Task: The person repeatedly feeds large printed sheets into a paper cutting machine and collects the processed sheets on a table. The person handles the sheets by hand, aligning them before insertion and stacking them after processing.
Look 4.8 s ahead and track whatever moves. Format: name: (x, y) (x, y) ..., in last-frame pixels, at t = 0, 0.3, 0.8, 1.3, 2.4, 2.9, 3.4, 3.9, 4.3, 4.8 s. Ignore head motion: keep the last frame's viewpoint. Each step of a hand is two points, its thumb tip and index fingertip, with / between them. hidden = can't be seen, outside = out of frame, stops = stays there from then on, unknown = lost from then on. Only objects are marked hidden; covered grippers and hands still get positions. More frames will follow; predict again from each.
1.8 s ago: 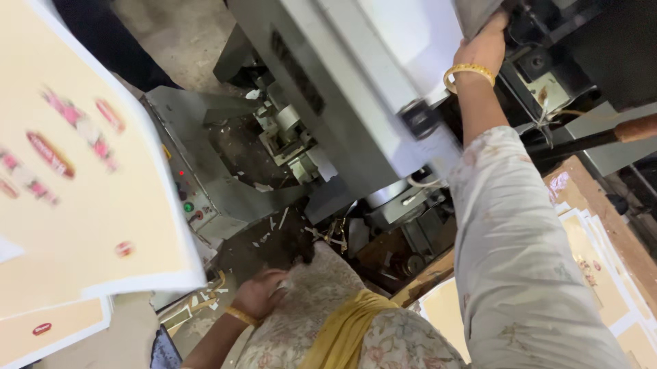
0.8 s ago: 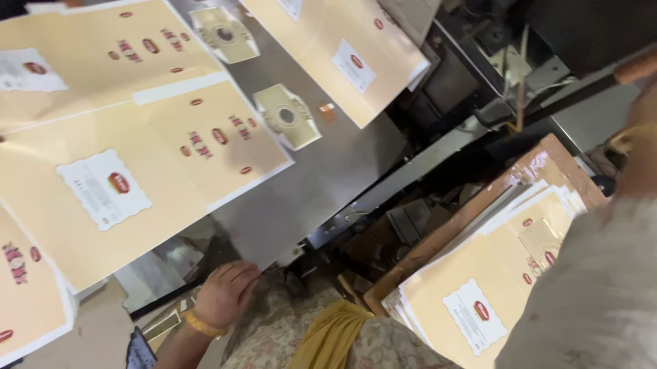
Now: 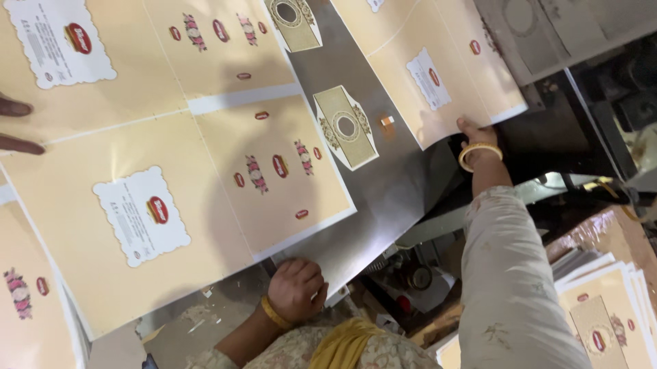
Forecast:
cream printed sheet: (431, 51) (447, 60) (426, 83) (495, 251) outside outside outside (551, 336) stops
cream printed sheet: (164, 123) (164, 123) (164, 123) (164, 123) (164, 123) (164, 123) (164, 123) (387, 73) (576, 31) (528, 27)
left hand: (323, 283)/(318, 283) (328, 286)/(324, 282) (328, 289)/(327, 283) (391, 239)/(414, 218) (485, 342)/(492, 341) (544, 349)/(570, 354) (472, 354)/(493, 337) (455, 346)/(477, 316) (395, 281)/(398, 268) (378, 264)/(382, 254)
right hand: (459, 122)/(472, 119) (433, 128)/(439, 133) (452, 158)/(446, 162) (614, 358)/(594, 341) outside outside outside outside (585, 82)/(636, 37) (560, 78)/(580, 67)

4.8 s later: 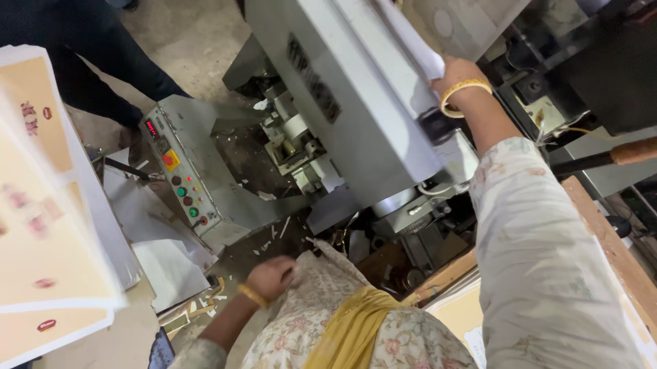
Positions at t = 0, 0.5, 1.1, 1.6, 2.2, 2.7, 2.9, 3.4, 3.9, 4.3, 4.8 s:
cream printed sheet: (411, 41) (430, 178) outside (463, 291) (463, 291) (463, 291) (463, 291) (463, 291) hidden hidden hidden
cream printed sheet: (36, 236) (36, 236) (36, 236) (36, 236) (282, 104) (454, 11) (387, 34) (555, 225) (561, 365) (555, 352) (555, 352)
left hand: (293, 274)/(298, 264) (384, 228)/(412, 187) (416, 308)/(421, 306) (372, 329)/(393, 311) (305, 251)/(313, 227) (291, 277)/(296, 264) (310, 252)/(315, 242) (465, 208)/(513, 200) (438, 309)/(449, 307) (397, 313)/(416, 294) (339, 248)/(348, 224)
right hand: (429, 85)/(445, 73) (565, 313)/(532, 282) outside outside (485, 127)/(518, 85) (457, 51)/(488, 39) (437, 78)/(448, 65) outside/(633, 328) outside outside (482, 213)/(484, 184)

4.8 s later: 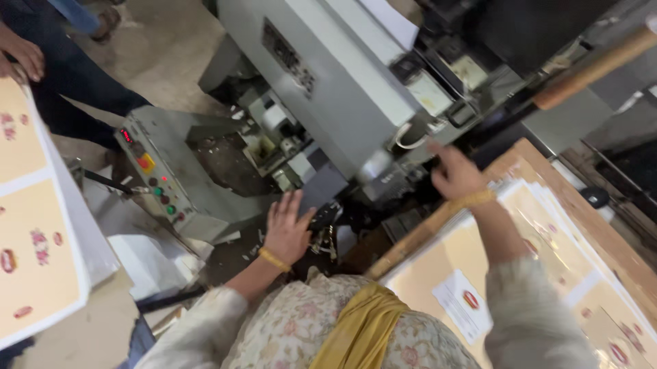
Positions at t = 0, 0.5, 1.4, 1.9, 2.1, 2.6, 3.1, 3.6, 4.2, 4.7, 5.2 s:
cream printed sheet: (390, 21) outside (515, 147) (565, 270) (559, 275) (431, 209) (431, 209) (431, 209) (431, 209) hidden hidden
cream printed sheet: (26, 205) (26, 205) (26, 205) (26, 205) (26, 205) (26, 205) outside outside (497, 187) (561, 289) (523, 305)
cream printed sheet: hidden hidden hidden hidden hidden hidden (66, 243) (66, 243) (66, 243) (66, 243) (195, 149)
left hand: (308, 235)/(311, 209) (273, 281)/(274, 268) (350, 132)/(368, 113) (381, 234)/(389, 233) (374, 256)/(384, 246) (367, 262)/(382, 245) (280, 270)/(279, 260) (284, 248)/(286, 237) (365, 145)/(388, 129) (400, 273)/(420, 258) (393, 284)/(397, 278)
right hand: (437, 174)/(433, 145) (406, 19)/(420, 1) (605, 260)/(586, 226) outside outside (487, 282)/(497, 253) (402, 39)/(415, 1) (386, 39)/(387, 30) outside/(623, 273) outside outside

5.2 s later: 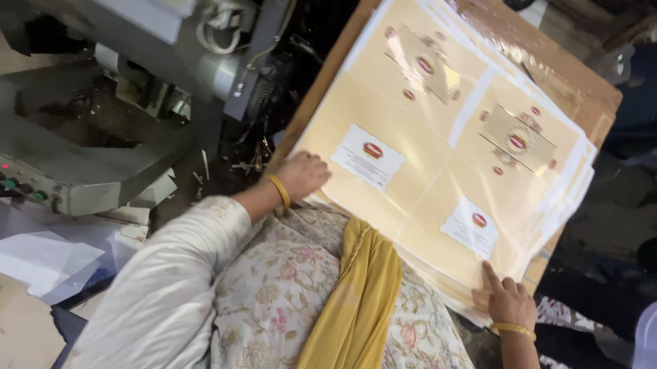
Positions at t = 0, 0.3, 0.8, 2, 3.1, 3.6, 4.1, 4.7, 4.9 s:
cream printed sheet: (447, 154) (460, 154) (460, 154) (460, 154) hidden hidden hidden hidden hidden
cream printed sheet: outside (46, 16) outside (431, 97) (325, 75) (325, 75) (325, 75) (325, 75) hidden
cream printed sheet: hidden hidden outside outside hidden outside outside (426, 35) (433, 93)
left hand: (319, 179)/(324, 172) (337, 199)/(340, 186) (224, 193)/(224, 185) (272, 93)/(285, 87) (294, 178)/(297, 147) (228, 203)/(225, 195) (205, 141)/(198, 125) (271, 66)/(277, 64) (305, 122)/(315, 116)
right hand: (496, 294)/(484, 264) (481, 232)/(483, 209) outside (572, 241)/(563, 208) (357, 109)/(355, 80) outside outside (555, 179)/(545, 146) (525, 243)/(516, 216)

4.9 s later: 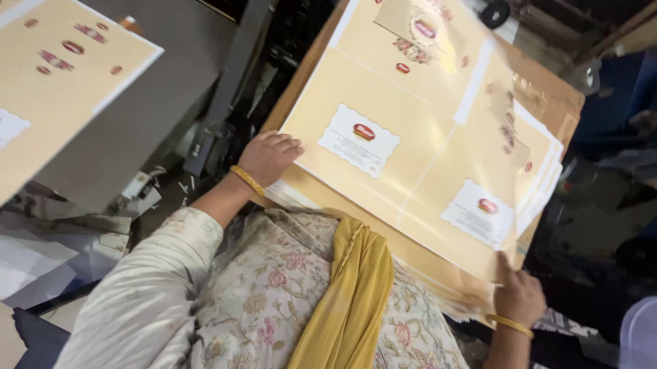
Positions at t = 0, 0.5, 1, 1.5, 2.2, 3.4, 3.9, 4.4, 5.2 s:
cream printed sheet: (421, 128) (427, 162) (451, 163) (451, 163) (451, 163) hidden hidden hidden hidden
cream printed sheet: (56, 77) (100, 2) outside outside outside (423, 142) (365, 146) stops
cream printed sheet: hidden hidden hidden outside outside hidden hidden outside (326, 21)
left hand: (289, 155)/(299, 148) (291, 197)/(298, 166) (324, 212)/(332, 185) (230, 227)/(228, 216) (171, 87)/(124, 26) (296, 183)/(303, 159) (249, 171)/(249, 158) (212, 179)/(210, 173) (206, 52)/(197, 11)
right hand: (512, 279)/(503, 251) (509, 291)/(503, 268) (435, 182)/(434, 148) outside outside (473, 275)/(467, 248) (303, 6)/outside outside (474, 113)/(449, 99)

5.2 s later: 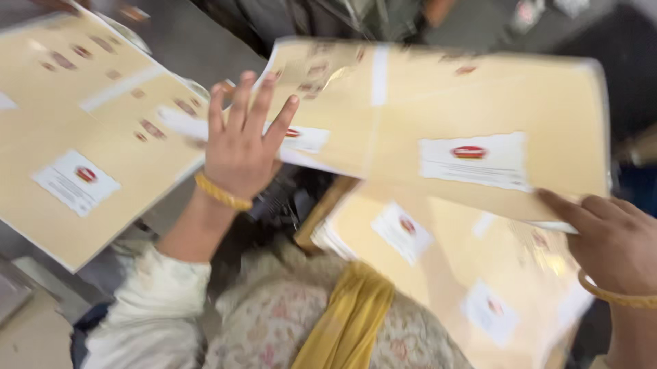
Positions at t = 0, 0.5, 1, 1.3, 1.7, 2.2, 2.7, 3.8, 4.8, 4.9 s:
cream printed sheet: (411, 123) (481, 213) (468, 199) (468, 199) (468, 199) (468, 199) (468, 199) hidden hidden hidden
cream printed sheet: (87, 123) (87, 123) (87, 123) (87, 123) (87, 123) outside (260, 1) (347, 153) stops
left hand: (286, 144)/(285, 111) (336, 205)/(349, 198) (333, 232)/(345, 204) (287, 218)/(286, 198) (239, 253)/(240, 247) (222, 228)/(223, 222) (201, 61)/(171, 11) (342, 217)/(347, 200) (211, 262)/(213, 259) (202, 253)/(204, 250)
right hand: (559, 217)/(530, 199) (505, 339)/(511, 321) (425, 236)/(435, 210) (437, 223)/(443, 200) outside outside (469, 65)/(453, 36) (448, 166)/(449, 148) outside outside

